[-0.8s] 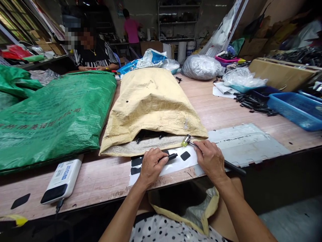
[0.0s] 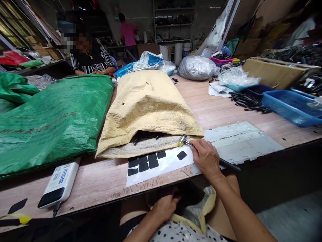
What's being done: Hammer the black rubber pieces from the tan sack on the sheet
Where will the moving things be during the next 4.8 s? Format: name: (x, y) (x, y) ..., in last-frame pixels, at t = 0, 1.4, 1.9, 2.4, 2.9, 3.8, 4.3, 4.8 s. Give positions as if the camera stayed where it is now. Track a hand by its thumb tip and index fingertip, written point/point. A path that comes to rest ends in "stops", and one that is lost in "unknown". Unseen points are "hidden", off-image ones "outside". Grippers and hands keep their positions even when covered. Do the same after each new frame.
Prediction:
small mallet with yellow tip and black handle: (189, 143) (189, 143) (184, 148) (176, 158) (176, 157) (187, 144) stops
left hand: (179, 200)/(181, 193) (166, 160)/(165, 156) (166, 161)/(167, 157) (165, 161)/(166, 157) (165, 161)/(166, 158) (163, 163)/(164, 157) (168, 169)/(169, 164) (177, 206)/(178, 198)
right hand: (193, 147)/(191, 142) (193, 147)/(191, 142) (190, 153)/(184, 146) (183, 163)/(174, 154) (183, 162)/(175, 155) (191, 147)/(188, 143) stops

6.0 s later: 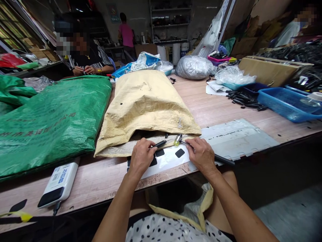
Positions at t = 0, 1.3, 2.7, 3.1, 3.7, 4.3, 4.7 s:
small mallet with yellow tip and black handle: (185, 143) (170, 157) (185, 145) stops
long black rubber piece: (159, 145) (160, 157) (161, 158) (161, 159) hidden hidden hidden
left hand: (155, 147)/(156, 147) (162, 160)/(162, 156) (160, 162)/(162, 157) (162, 162)/(163, 158) (175, 201)/(176, 196) (149, 137)/(149, 133) (149, 139)/(148, 137)
right hand: (189, 145)/(186, 141) (176, 161)/(167, 154) (189, 148)/(186, 144) stops

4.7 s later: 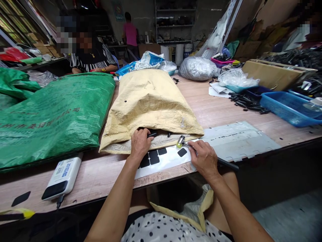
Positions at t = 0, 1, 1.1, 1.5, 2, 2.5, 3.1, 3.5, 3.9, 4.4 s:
small mallet with yellow tip and black handle: (187, 145) (174, 154) (172, 155) (173, 154) (182, 148) (184, 146) stops
long black rubber piece: (151, 135) (161, 156) (160, 157) (161, 156) (161, 157) (161, 158) (161, 158) (166, 163) hidden hidden
left hand: (152, 137)/(150, 135) (162, 159)/(161, 156) (162, 160)/(161, 156) (162, 160)/(161, 156) (162, 160)/(161, 156) (160, 162)/(161, 155) (161, 161)/(161, 156) (166, 167)/(167, 164) (176, 202)/(178, 196) (162, 152)/(164, 153)
right hand: (191, 148)/(189, 144) (179, 156)/(173, 150) (177, 158)/(170, 151) (179, 158)/(171, 151) (186, 150)/(181, 145) (189, 149)/(185, 145) stops

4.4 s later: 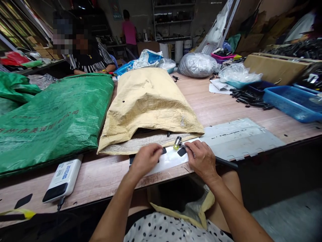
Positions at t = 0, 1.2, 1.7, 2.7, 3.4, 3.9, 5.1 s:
small mallet with yellow tip and black handle: (184, 146) (184, 145) (173, 154) (181, 147) (186, 143) stops
long black rubber piece: hidden (162, 154) (159, 154) (161, 154) (161, 156) (189, 202) hidden
left hand: (162, 152)/(164, 152) (161, 157)/(162, 152) (162, 158)/(162, 153) (161, 158)/(162, 153) (158, 160)/(160, 155) (184, 205)/(187, 200) (169, 135)/(167, 134)
right hand: (188, 148)/(185, 144) (188, 148)/(186, 144) (178, 157)/(171, 150) (185, 151)/(179, 145) (190, 146)/(187, 141) stops

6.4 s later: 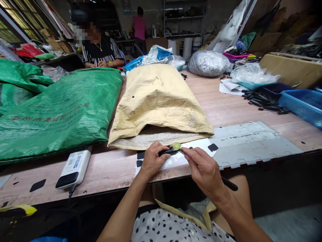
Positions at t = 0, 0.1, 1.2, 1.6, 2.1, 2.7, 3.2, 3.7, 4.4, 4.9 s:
small mallet with yellow tip and black handle: (184, 151) (183, 153) (193, 141) (192, 142) (193, 142) (192, 141) (192, 141) (193, 142) (193, 141) (181, 151)
long black rubber piece: (167, 152) (167, 152) (169, 152) (168, 152) (194, 200) hidden hidden hidden hidden hidden
left hand: (168, 155)/(171, 150) (168, 155)/(171, 150) (166, 156)/(169, 151) (166, 156)/(168, 150) (191, 201)/(192, 197) (189, 203)/(190, 199) (145, 131)/(143, 129) (172, 149)/(171, 147) (169, 153)/(169, 149) (169, 153)/(170, 149)
right hand: (189, 157)/(180, 148) (188, 158)/(179, 149) (197, 144)/(193, 141) (196, 144)/(194, 141) (196, 144)/(194, 141) (196, 144)/(194, 141) (196, 144)/(193, 141) (196, 144)/(194, 141) (196, 145)/(191, 139) (186, 154)/(178, 147)

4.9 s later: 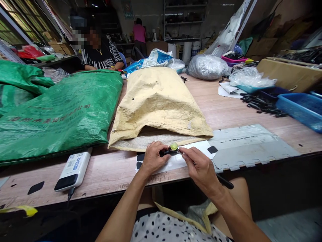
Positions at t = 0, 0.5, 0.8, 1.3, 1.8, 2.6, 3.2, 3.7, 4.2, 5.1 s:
small mallet with yellow tip and black handle: (181, 153) (185, 150) (188, 150) (192, 145) stops
long black rubber piece: (168, 152) (169, 151) (171, 151) (171, 153) (172, 156) (194, 202) hidden hidden hidden hidden
left hand: (169, 155)/(170, 150) (169, 154)/(171, 150) (169, 155)/(170, 150) (168, 156)/(170, 151) (169, 148)/(169, 154) (194, 209)/(191, 206) (195, 213)/(198, 211) (166, 122)/(170, 119) (172, 127)/(171, 125) (173, 156)/(172, 152)
right hand: (186, 156)/(179, 149) (189, 155)/(182, 148) (192, 153)/(185, 147) (196, 148)/(194, 144) (195, 148)/(193, 144) (195, 148)/(194, 144) (195, 148)/(194, 144) (195, 148)/(194, 144) (195, 148)/(194, 144) (197, 147)/(192, 141)

